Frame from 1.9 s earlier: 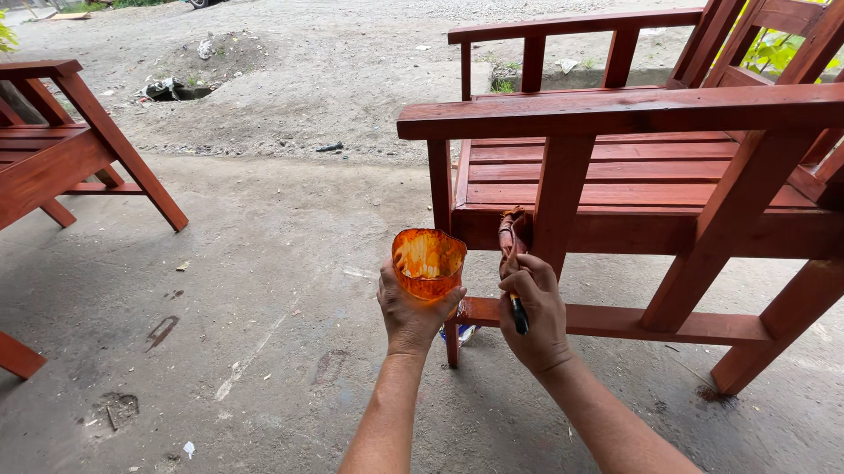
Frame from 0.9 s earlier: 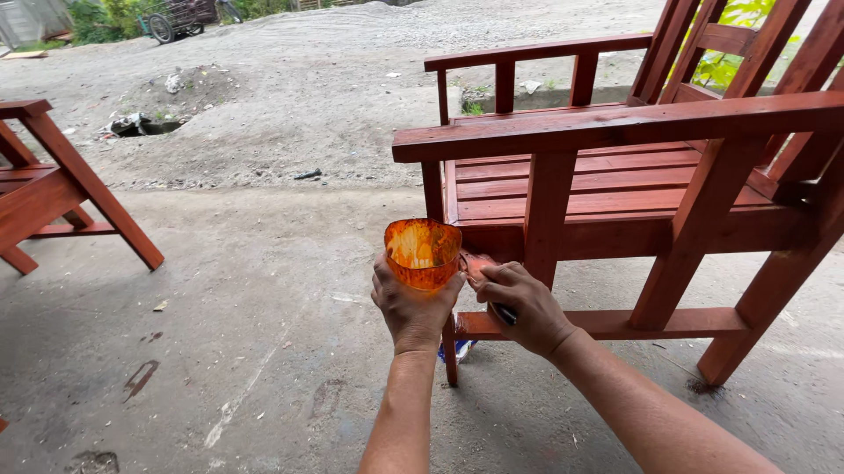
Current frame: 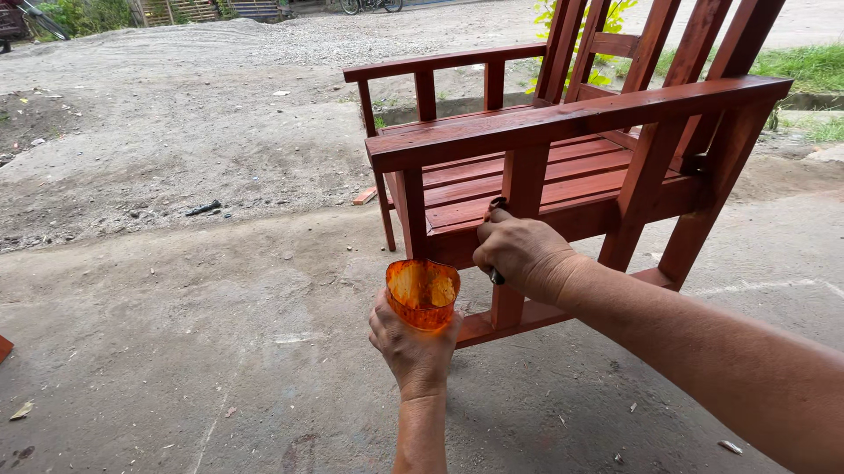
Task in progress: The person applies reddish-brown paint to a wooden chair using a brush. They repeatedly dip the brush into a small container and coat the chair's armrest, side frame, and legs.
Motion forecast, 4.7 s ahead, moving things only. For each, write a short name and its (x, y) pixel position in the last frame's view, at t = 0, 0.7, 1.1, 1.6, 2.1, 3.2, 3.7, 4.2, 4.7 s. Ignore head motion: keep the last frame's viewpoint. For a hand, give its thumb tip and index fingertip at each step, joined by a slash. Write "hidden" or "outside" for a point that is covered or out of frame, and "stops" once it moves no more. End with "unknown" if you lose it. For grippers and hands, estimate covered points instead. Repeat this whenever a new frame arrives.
orange-stained plastic paint cup: (422, 295) (437, 294) (426, 297) (426, 297) (415, 299) (397, 301) (404, 299) stops
cloth-wrapped paintbrush with black and yellow handle: (497, 237) (504, 223) (500, 266) (499, 228) (514, 241) (471, 300) (499, 271) (485, 334) (489, 352)
left hand: (461, 313)/(384, 281) (474, 313)/(402, 280) (462, 317)/(391, 283) (464, 313)/(390, 278) (455, 318)/(380, 286) (439, 317)/(363, 288) (446, 314)/(368, 283) (445, 319)/(374, 291) (446, 321)/(372, 292)
right hand: (491, 263)/(490, 265) (491, 260)/(497, 262) (486, 295)/(494, 296) (490, 230)/(492, 225) (508, 248)/(514, 248) (459, 311)/(466, 309) (490, 314)/(505, 321) (480, 361)/(486, 370) (486, 382)/(492, 390)

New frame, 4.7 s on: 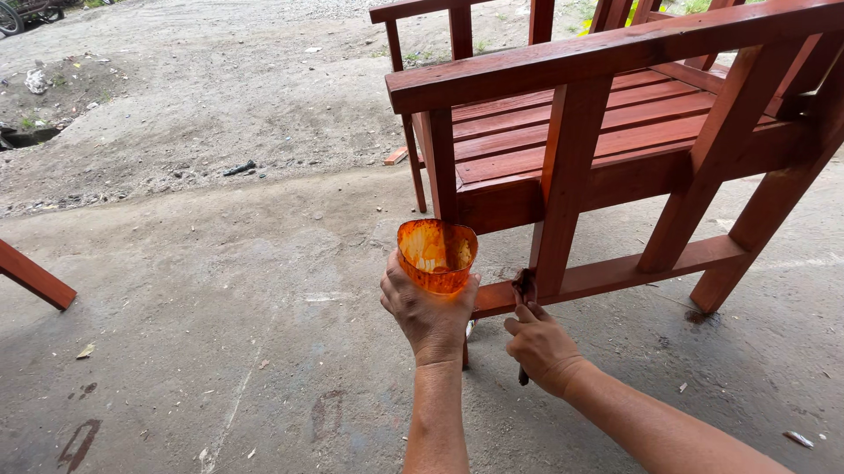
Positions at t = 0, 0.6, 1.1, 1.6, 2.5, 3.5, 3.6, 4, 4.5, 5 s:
orange-stained plastic paint cup: (437, 257) (421, 261) (413, 266) (412, 263) (419, 268) (415, 284) (413, 292) (404, 328) (413, 358) (428, 348)
cloth-wrapped paintbrush with black and yellow handle: (525, 316) (520, 285) (521, 295) (538, 307) (624, 312) (536, 361) (520, 354) (505, 348) (495, 349) (496, 346)
left hand: (478, 282)/(399, 248) (462, 285)/(382, 252) (454, 289)/(375, 259) (452, 288)/(373, 257) (458, 292)/(385, 257) (457, 305)/(380, 278) (454, 314)/(377, 285) (448, 340)/(376, 329) (457, 367)/(382, 362) (470, 358)/(401, 349)
right hand: (521, 347)/(527, 356) (512, 281)/(518, 283) (512, 288)/(520, 285) (530, 305)/(537, 305) (621, 316)/(623, 312) (546, 348)/(551, 347) (535, 344)/(534, 342) (520, 339)/(517, 336) (491, 340)/(503, 335) (490, 340)/(499, 336)

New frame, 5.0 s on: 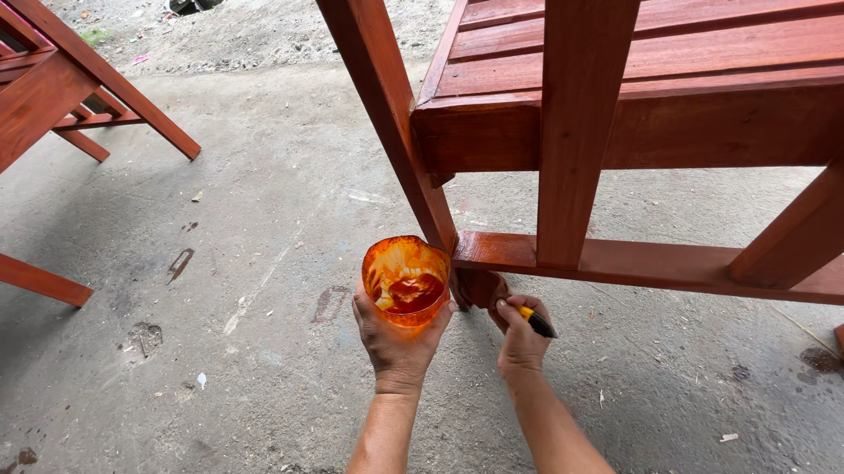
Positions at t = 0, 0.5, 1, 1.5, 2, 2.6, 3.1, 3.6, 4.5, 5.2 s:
orange-stained plastic paint cup: (406, 282) (403, 289) (397, 285) (419, 277) (405, 276) (393, 274) (402, 234) (379, 234) (365, 226) (367, 224)
cloth-wrapped paintbrush with black and yellow handle: (501, 299) (497, 296) (502, 296) (510, 294) (509, 289) (503, 310) (505, 300) (498, 244) (486, 158) (536, 235)
left hand: (453, 305)/(374, 275) (449, 312)/(370, 281) (443, 311)/(364, 278) (466, 302)/(383, 269) (451, 298)/(372, 268) (442, 296)/(354, 265) (451, 266)/(358, 222) (427, 263)/(336, 222) (419, 249)/(321, 206) (414, 254)/(323, 213)
right hand: (497, 291)/(510, 290) (486, 289)/(495, 285) (498, 288)/(507, 282) (519, 283)/(529, 278) (501, 282)/(509, 281) (504, 299)/(517, 293) (518, 293)/(522, 282) (491, 239)/(501, 235) (475, 163)/(477, 163) (530, 220)/(541, 219)

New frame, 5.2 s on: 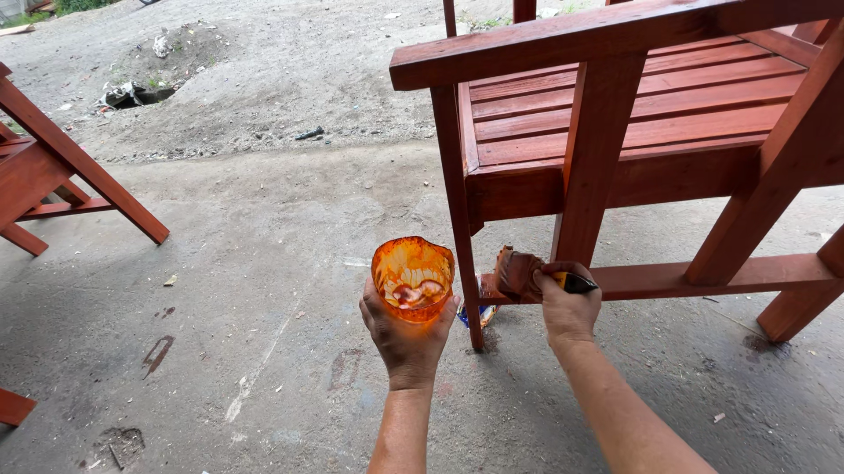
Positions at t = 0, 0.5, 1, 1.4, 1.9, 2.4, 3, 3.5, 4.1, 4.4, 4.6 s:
orange-stained plastic paint cup: (413, 279) (414, 275) (404, 280) (420, 275) (424, 268) (466, 267) (470, 260) (449, 269) (482, 265) (495, 253) (501, 244)
cloth-wrapped paintbrush with black and yellow handle: (541, 276) (503, 277) (521, 271) (502, 295) (500, 266) (508, 205) (527, 118) (530, 176) (635, 177) (656, 132) (632, 151)
left hand: (453, 300)/(376, 272) (461, 290)/(376, 265) (449, 295)/(368, 272) (467, 291)/(383, 267) (475, 278)/(383, 257) (517, 279)/(425, 248) (521, 271)/(427, 250) (501, 273)/(408, 258) (533, 280)/(442, 242) (546, 264)/(455, 231) (552, 253)/(461, 225)
right hand: (534, 265)/(542, 264) (505, 279)/(504, 271) (516, 266)/(508, 266) (502, 308)/(494, 299) (504, 272)/(507, 254) (509, 224)/(519, 209) (472, 176)/(489, 150) (499, 209)/(506, 199) (643, 217)/(641, 216) (660, 178)/(656, 173) (635, 198)/(633, 197)

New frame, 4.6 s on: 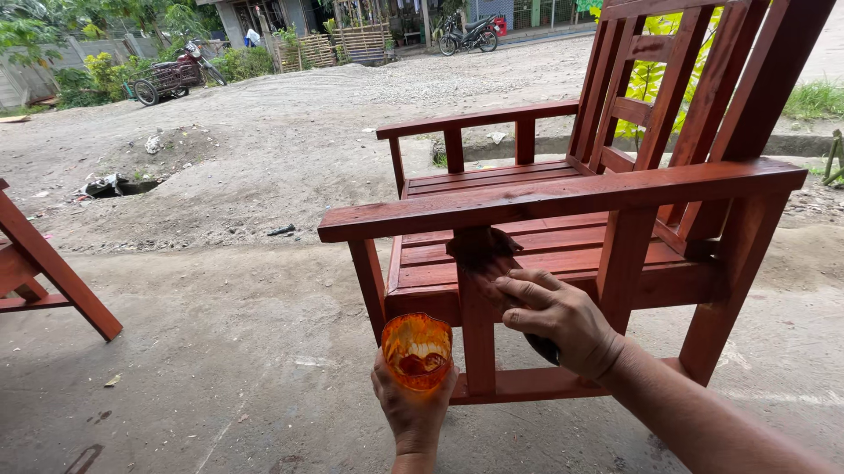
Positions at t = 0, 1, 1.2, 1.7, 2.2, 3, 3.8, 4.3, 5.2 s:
orange-stained plastic paint cup: (417, 353) (412, 352) (411, 355) (406, 351) (411, 358) (422, 354) (427, 339) (445, 335) (436, 340)
cloth-wrapped paintbrush with black and yellow handle: (504, 283) (496, 386) (485, 386) (501, 329) (494, 388) (507, 344) (534, 322) (545, 289) (541, 308)
left hand: (460, 361)/(384, 336) (455, 361)/(380, 338) (454, 361)/(378, 339) (451, 359)/(373, 335) (453, 369)/(380, 345) (464, 363)/(390, 340) (471, 349)/(396, 324) (487, 343)/(414, 314) (481, 351)/(404, 320)
right hand: (509, 319)/(507, 319) (507, 414)/(507, 412) (496, 396)/(492, 399) (508, 343)/(511, 341) (501, 395)/(499, 396) (509, 355)/(512, 359) (528, 332)/(532, 330) (536, 298)/(544, 301) (535, 312)/(537, 307)

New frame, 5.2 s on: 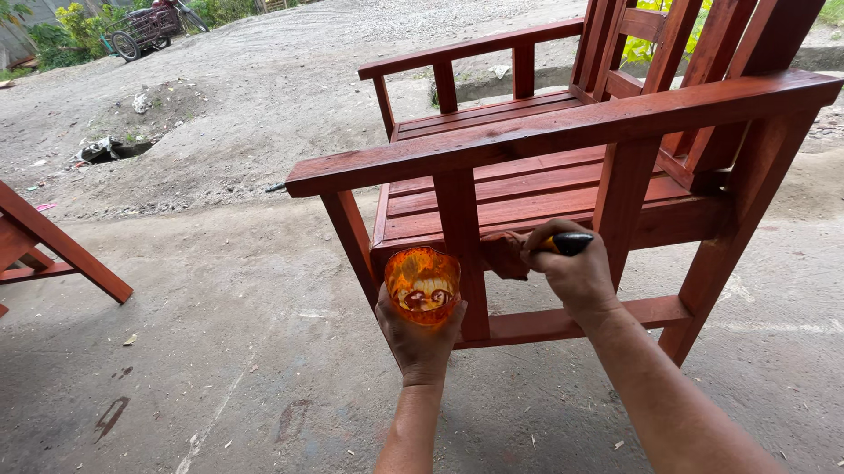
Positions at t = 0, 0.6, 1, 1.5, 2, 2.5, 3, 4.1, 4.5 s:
orange-stained plastic paint cup: (422, 287) (428, 285) (429, 287) (437, 289) (428, 287) (435, 296) (426, 300) (444, 300) (447, 298)
cloth-wrapped paintbrush with black and yellow handle: (530, 249) (542, 303) (543, 258) (542, 245) (543, 230) (543, 308) (535, 328) (531, 328) (563, 311)
left hand: (469, 296)/(388, 268) (471, 298)/(396, 270) (472, 300)/(397, 272) (481, 298)/(401, 269) (473, 296)/(394, 267) (478, 312)/(405, 283) (469, 315)/(399, 291) (482, 318)/(411, 289) (483, 317)/(413, 287)
right hand: (524, 253)/(526, 248) (541, 304)/(553, 305) (541, 267)/(551, 263) (540, 250)/(551, 246) (538, 242)/(551, 242) (542, 307)/(558, 307) (521, 318)/(531, 313) (514, 321)/(527, 319) (549, 304)/(557, 304)

